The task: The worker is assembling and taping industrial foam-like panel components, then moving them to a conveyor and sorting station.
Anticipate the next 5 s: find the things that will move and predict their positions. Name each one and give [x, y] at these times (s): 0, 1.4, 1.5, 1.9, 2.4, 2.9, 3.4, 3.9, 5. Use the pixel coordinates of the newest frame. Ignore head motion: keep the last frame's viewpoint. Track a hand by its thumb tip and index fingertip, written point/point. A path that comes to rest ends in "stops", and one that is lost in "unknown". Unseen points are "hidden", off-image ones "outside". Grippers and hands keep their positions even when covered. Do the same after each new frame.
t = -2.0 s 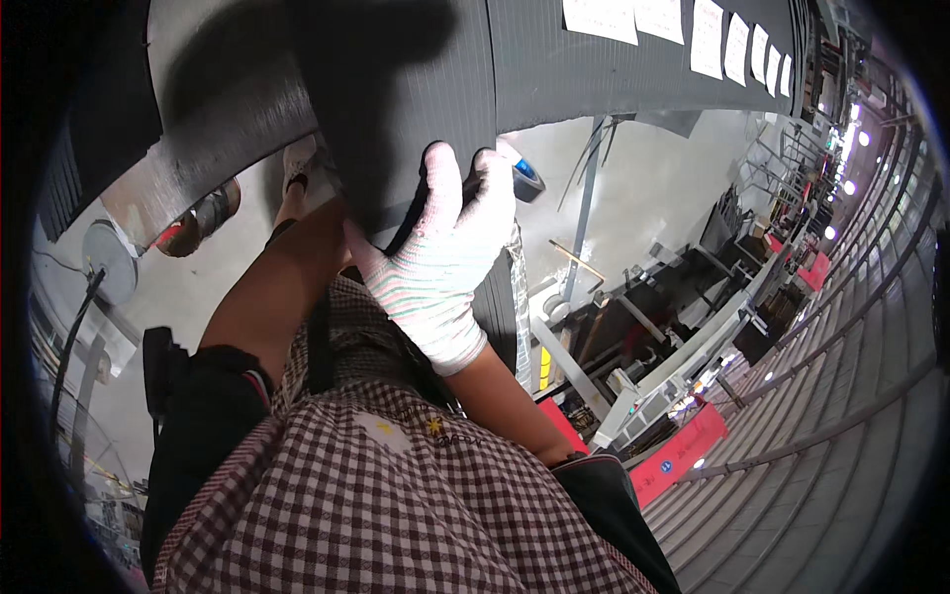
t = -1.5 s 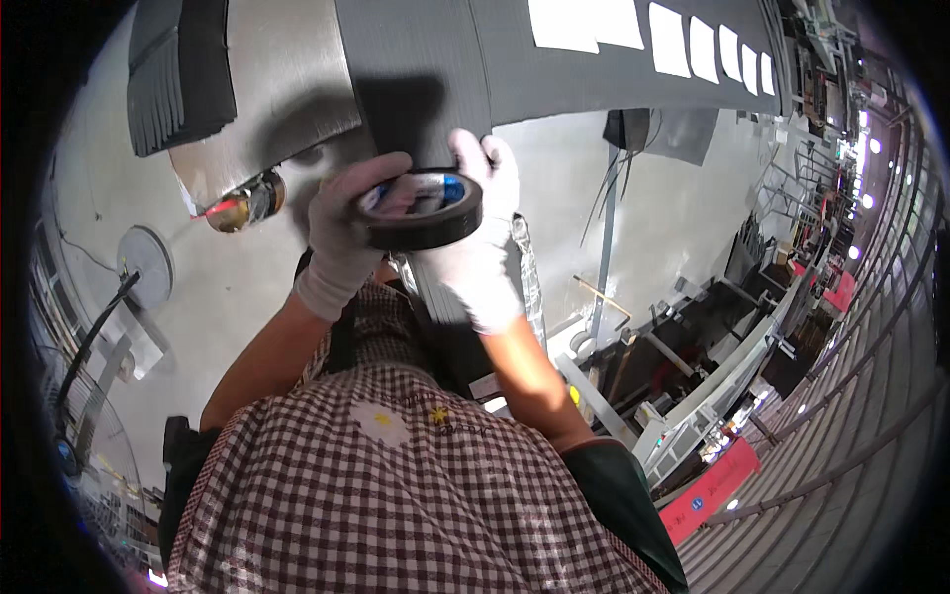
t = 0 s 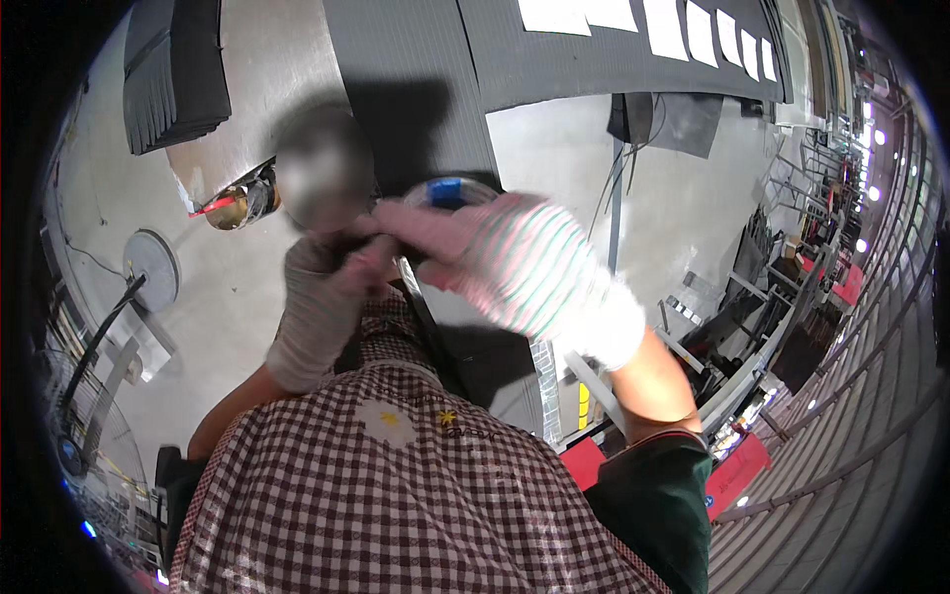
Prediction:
black tape roll with blue core: [448, 205] [391, 151] [426, 151] [548, 128] [623, 68] outside stops
foil-topped metal stand: [545, 371] [545, 371] [545, 371] [545, 371] [545, 371] [545, 371] [566, 413] [615, 486] [789, 407]
left hand: [379, 246]/[375, 227] [387, 167]/[376, 132] [409, 156]/[406, 114] [456, 144]/[473, 95] [433, 139]/[458, 114] [426, 112]/[446, 97] [449, 402]/[474, 402] [559, 420]/[570, 415] [685, 311]/[688, 306]
right hand: [451, 259]/[418, 218] [421, 164]/[475, 88] [424, 179]/[474, 94] [521, 112]/[527, 111] [592, 86]/[613, 39] [590, 349]/[611, 342] [540, 411]/[528, 397] [525, 436]/[521, 422] [776, 420]/[781, 419]

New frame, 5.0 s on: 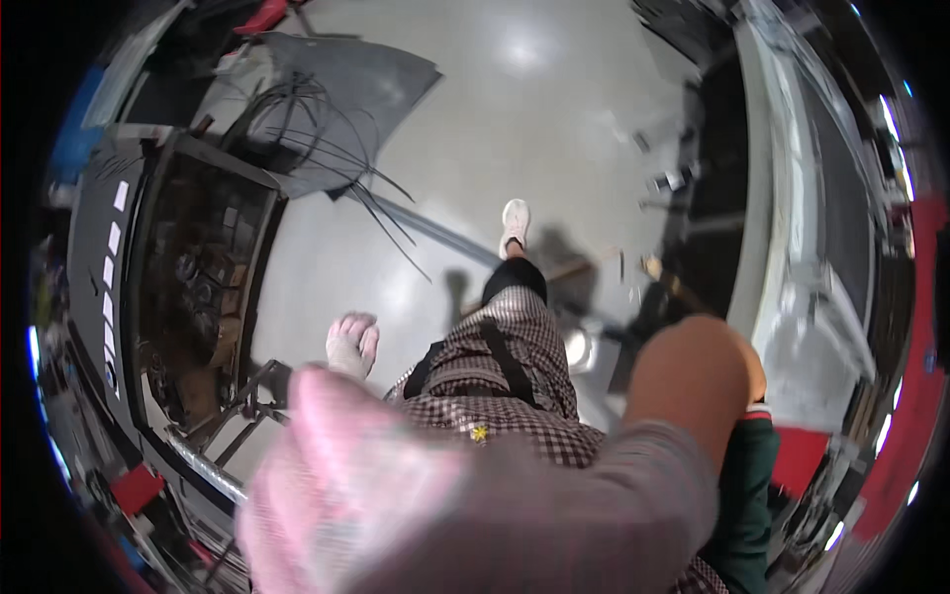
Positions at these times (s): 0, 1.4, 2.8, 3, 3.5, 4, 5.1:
left hand: [373, 332]/[372, 321] outside outside outside unknown
right hand: [379, 579]/[330, 585] outside outside outside outside outside outside

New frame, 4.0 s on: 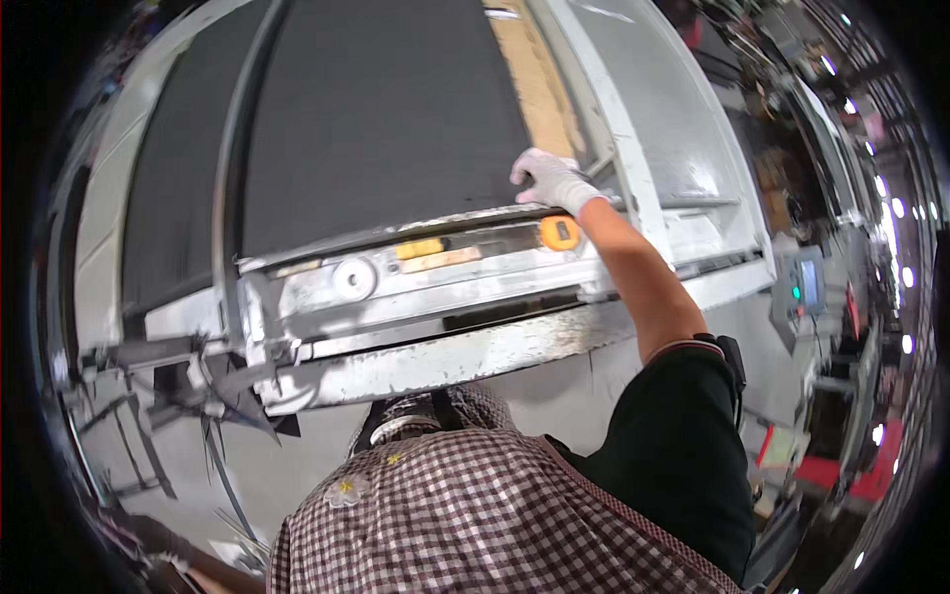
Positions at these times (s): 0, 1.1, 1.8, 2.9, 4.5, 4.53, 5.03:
right hand: [522, 201]/[519, 182] [501, 455]/[501, 447] [459, 449]/[462, 437] [471, 535]/[480, 530] [302, 213]/[335, 158] [304, 214]/[336, 157] [299, 199]/[336, 144]

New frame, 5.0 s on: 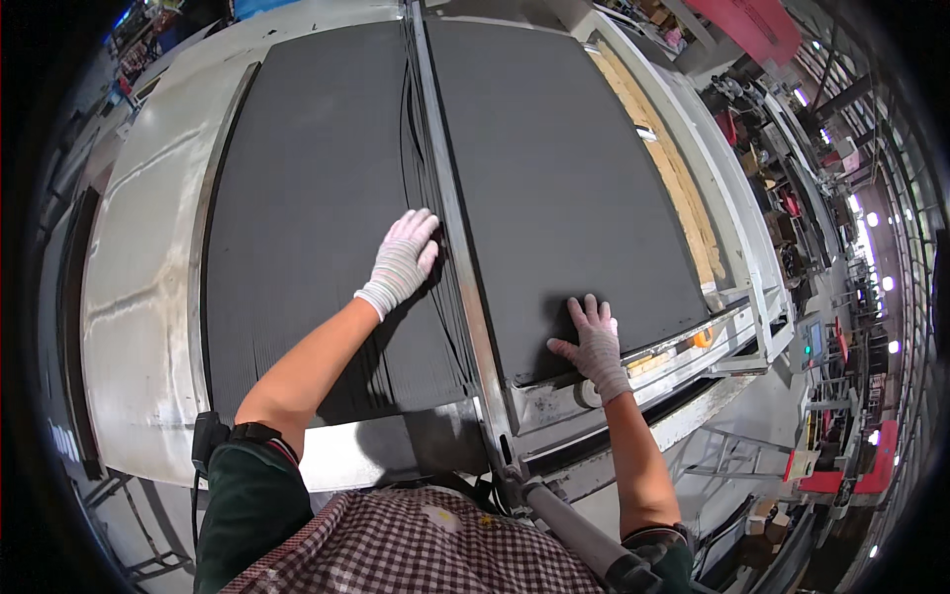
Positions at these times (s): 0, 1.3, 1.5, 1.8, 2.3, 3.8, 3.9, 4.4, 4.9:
left hand: [431, 247]/[431, 218] [416, 154]/[409, 132] [421, 161]/[415, 138] [420, 155]/[414, 132] [422, 189]/[412, 165] [379, 580]/[374, 573] [371, 576]/[365, 569] unknown
right hand: [549, 346]/[571, 301] [554, 355]/[577, 307] [553, 354]/[577, 306] [554, 354]/[578, 307] [553, 348]/[580, 303] [580, 356]/[572, 330] [576, 352]/[564, 332] [574, 347]/[572, 313] unknown

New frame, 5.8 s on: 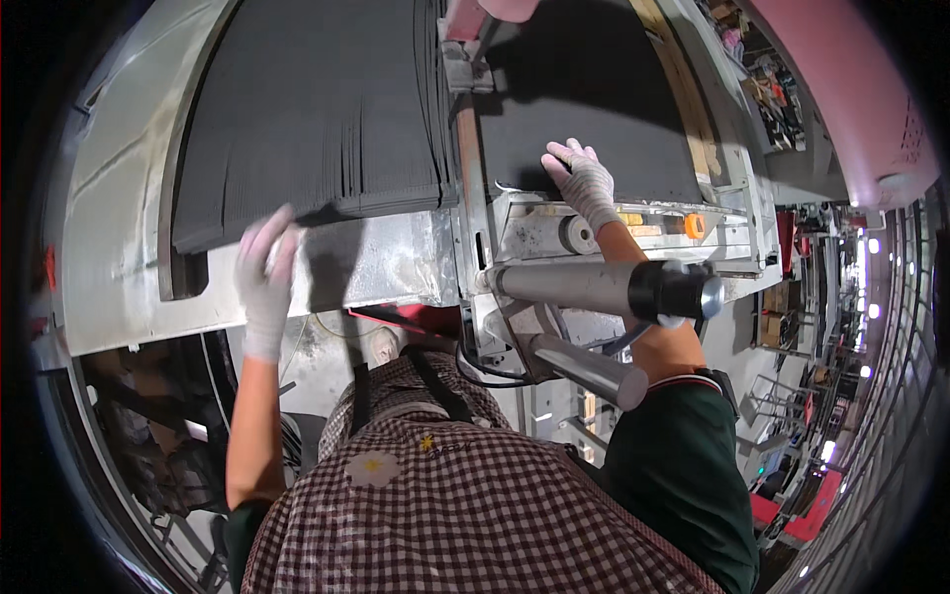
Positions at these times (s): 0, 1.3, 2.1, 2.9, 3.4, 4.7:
left hand: [291, 240]/[288, 220] [425, 154]/[444, 124] [414, 157]/[432, 138] [427, 204]/[437, 186] [390, 226]/[398, 197] outside
right hand: [545, 163]/[553, 147] [543, 170]/[553, 155] [535, 159]/[545, 144] [547, 181]/[547, 154] [541, 177]/[546, 152] outside

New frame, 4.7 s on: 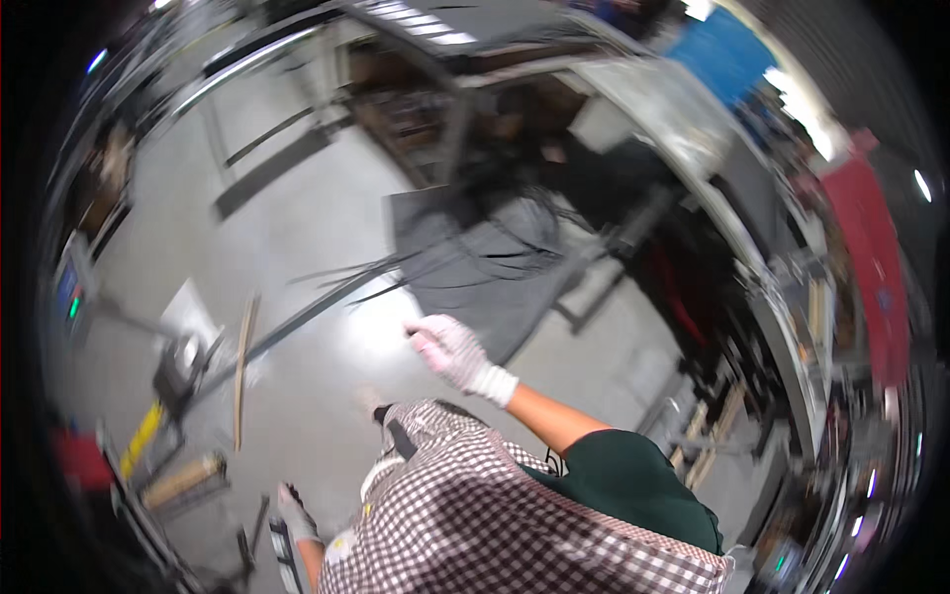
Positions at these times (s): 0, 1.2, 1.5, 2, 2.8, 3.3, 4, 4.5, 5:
rusty brown metal bar: hidden hidden hidden hidden [93, 107] [93, 107] [93, 107] [89, 121] [126, 70]
left hand: [281, 487]/[292, 487] [131, 259]/[136, 266] [125, 245]/[134, 250] [109, 173]/[112, 177] [110, 150]/[112, 153] [122, 95]/[121, 99] [137, 63]/[140, 67] [95, 114]/[92, 122] [130, 75]/[132, 77]
right hand: [413, 340]/[406, 327] [156, 157]/[159, 162] [139, 117]/[140, 121] [140, 93]/[144, 96] [145, 66]/[149, 71] [175, 41]/[174, 48] [166, 62]/[169, 67] [169, 51]/[173, 49] [144, 51]/[145, 53]

